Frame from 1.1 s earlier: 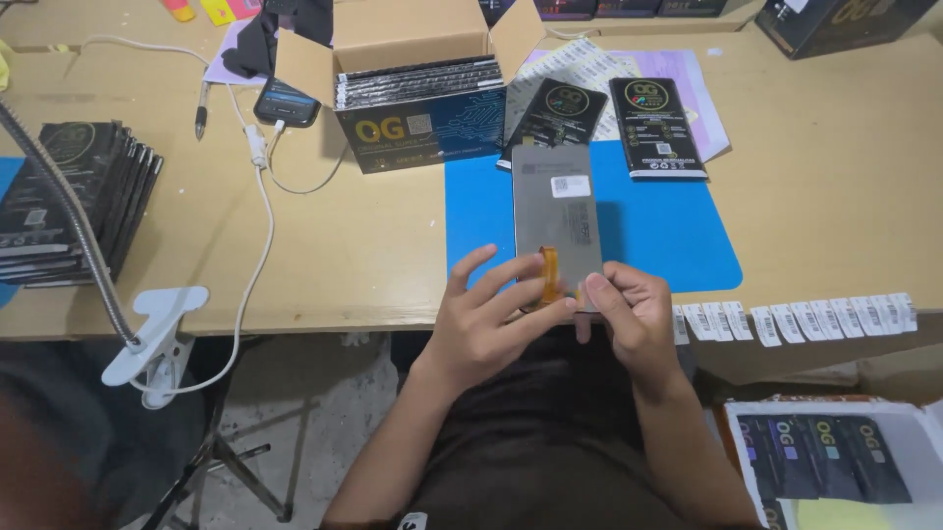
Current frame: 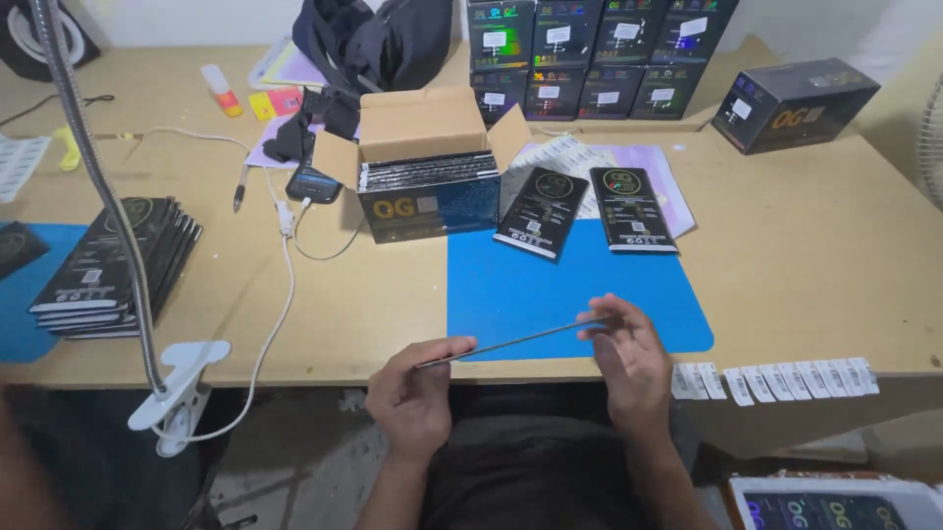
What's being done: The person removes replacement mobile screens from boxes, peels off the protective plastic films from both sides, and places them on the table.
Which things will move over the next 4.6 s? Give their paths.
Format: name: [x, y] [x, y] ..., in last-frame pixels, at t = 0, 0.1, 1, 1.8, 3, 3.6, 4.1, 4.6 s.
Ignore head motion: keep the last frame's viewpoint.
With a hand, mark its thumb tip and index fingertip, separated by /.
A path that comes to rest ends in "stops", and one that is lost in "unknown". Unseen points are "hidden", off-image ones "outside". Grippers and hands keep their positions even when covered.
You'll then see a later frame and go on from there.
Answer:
replacement phone screen with orange flex cable: [513, 342] [511, 348] [563, 337] [475, 273] [490, 287] [524, 322] [540, 369] [544, 351]
clear printed protective film: hidden hidden [564, 336] [520, 355] [510, 399] [542, 374] [539, 383] [541, 354]
left hand: [443, 362]/[450, 346] [439, 361]/[447, 350] [533, 387]/[529, 321] [471, 339]/[448, 292] [468, 358]/[460, 305] [479, 364]/[491, 339] [479, 388]/[498, 376] [472, 329]/[490, 338]
right hand: [597, 337]/[603, 298] [599, 341]/[598, 321] [651, 314]/[655, 309] [608, 361]/[610, 360] [587, 406]/[596, 406] [628, 403]/[652, 392] [639, 365]/[660, 328] [646, 345]/[670, 309]

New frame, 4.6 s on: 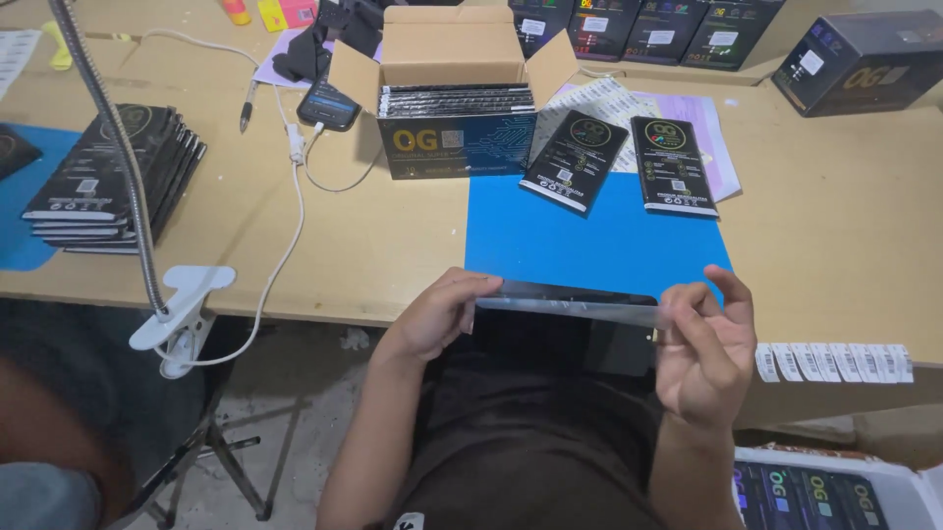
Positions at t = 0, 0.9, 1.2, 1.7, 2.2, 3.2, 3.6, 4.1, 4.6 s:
replacement phone screen with orange flex cable: [564, 306] [565, 306] [560, 285] [548, 254] [564, 272] [533, 278] [566, 362] [597, 394] [525, 294]
clear printed protective film: [566, 309] [575, 312] [568, 289] [548, 256] [564, 272] [533, 278] [566, 362] hidden hidden
left hand: [492, 277]/[508, 288] [502, 277]/[494, 315] [494, 269]/[510, 296] [471, 262]/[509, 257] [488, 303]/[519, 273] [440, 293]/[480, 269] [489, 302]/[523, 317] [556, 411]/[512, 410] [516, 315]/[533, 298]
right hand: [681, 310]/[714, 273] [688, 322]/[756, 287] [685, 291]/[707, 276] [539, 362]/[529, 321] [500, 365]/[500, 315] [674, 302]/[682, 252] [652, 366]/[644, 361] [630, 347]/[638, 345] [651, 375]/[647, 323]

